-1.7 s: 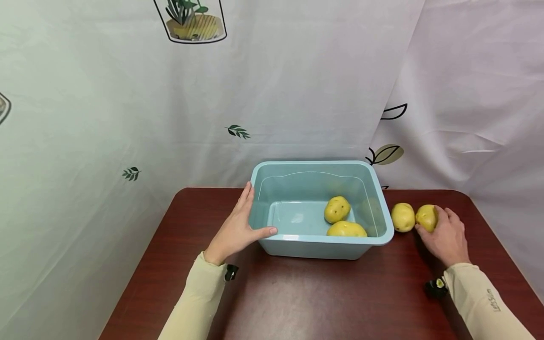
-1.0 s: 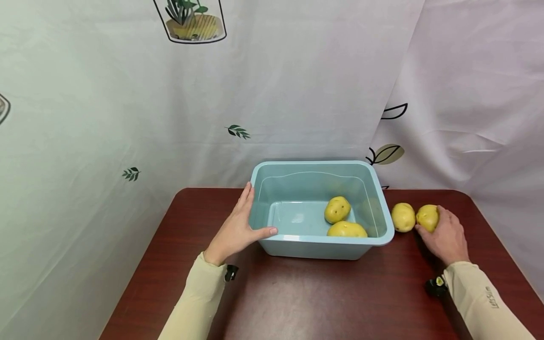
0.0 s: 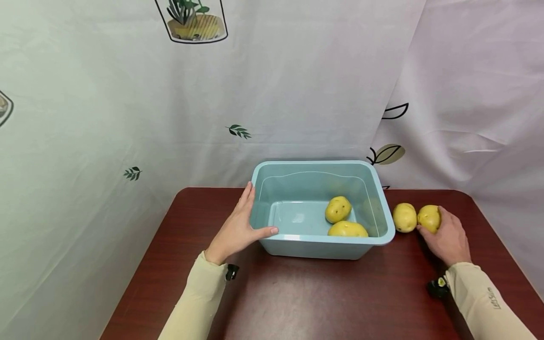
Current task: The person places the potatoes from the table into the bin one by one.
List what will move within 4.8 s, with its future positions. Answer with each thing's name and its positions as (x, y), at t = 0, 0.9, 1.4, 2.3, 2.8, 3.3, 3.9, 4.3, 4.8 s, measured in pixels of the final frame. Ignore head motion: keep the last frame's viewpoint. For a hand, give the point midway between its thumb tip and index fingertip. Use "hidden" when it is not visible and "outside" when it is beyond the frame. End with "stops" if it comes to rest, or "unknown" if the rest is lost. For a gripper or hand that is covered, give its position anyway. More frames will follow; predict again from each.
yellow potato: (429, 218) (437, 218) (439, 217) (444, 215) (445, 213) (445, 211) (440, 204) (433, 199) (425, 194)
right hand: (433, 218) (439, 218) (443, 216) (447, 212) (449, 210) (448, 208) (443, 201) (436, 194) (427, 191)

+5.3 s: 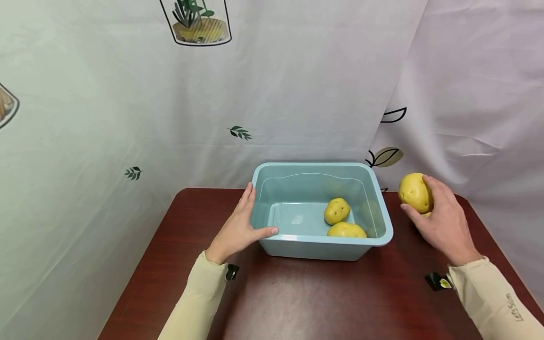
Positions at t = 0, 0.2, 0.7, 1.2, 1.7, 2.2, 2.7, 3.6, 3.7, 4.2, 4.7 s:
yellow potato: (416, 194) (412, 193) (406, 190) (398, 189) (387, 189) (378, 188) (369, 189) (362, 194) (345, 213) stops
right hand: (417, 191) (413, 191) (404, 189) (395, 189) (383, 188) (375, 188) (365, 189) (360, 192) (361, 192) (376, 190) (385, 191)

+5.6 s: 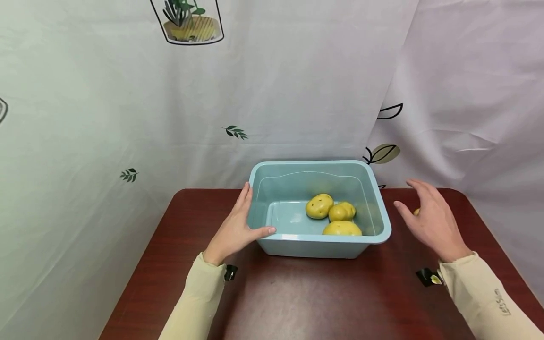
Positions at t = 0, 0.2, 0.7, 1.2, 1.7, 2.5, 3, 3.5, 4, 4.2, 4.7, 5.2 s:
right hand: (404, 193) (407, 194) (418, 197) (423, 202) (427, 210) (431, 215) stops

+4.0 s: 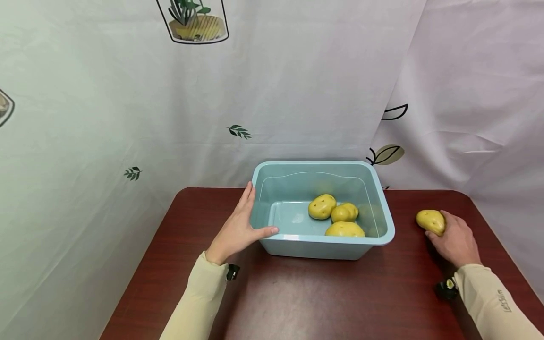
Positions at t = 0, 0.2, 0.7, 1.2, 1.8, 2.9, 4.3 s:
long yellow potato: (431, 221) (431, 221) (431, 220) (429, 219) (428, 218) (422, 210) (417, 201)
right hand: (438, 224) (438, 224) (437, 222) (436, 221) (433, 219) (427, 211) (421, 203)

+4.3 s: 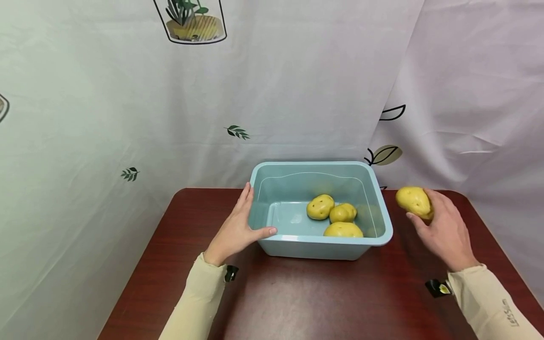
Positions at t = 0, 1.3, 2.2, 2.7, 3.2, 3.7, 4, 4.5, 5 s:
long yellow potato: (415, 201) (407, 197) (396, 196) (386, 195) (375, 194) (368, 197) (362, 198) (351, 199) (340, 201)
right hand: (419, 203) (411, 199) (399, 198) (388, 197) (375, 198) (369, 199) (363, 200) (351, 202) (340, 204)

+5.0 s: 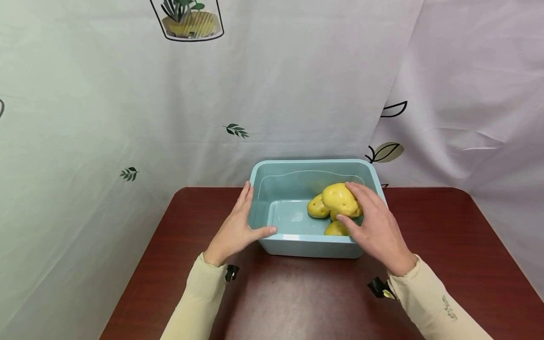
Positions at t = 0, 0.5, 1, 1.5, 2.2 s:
long yellow potato: (341, 200) (330, 201) (326, 203) (309, 219) (309, 219)
right hand: (341, 202) (329, 204) (324, 205) (325, 206) (328, 206)

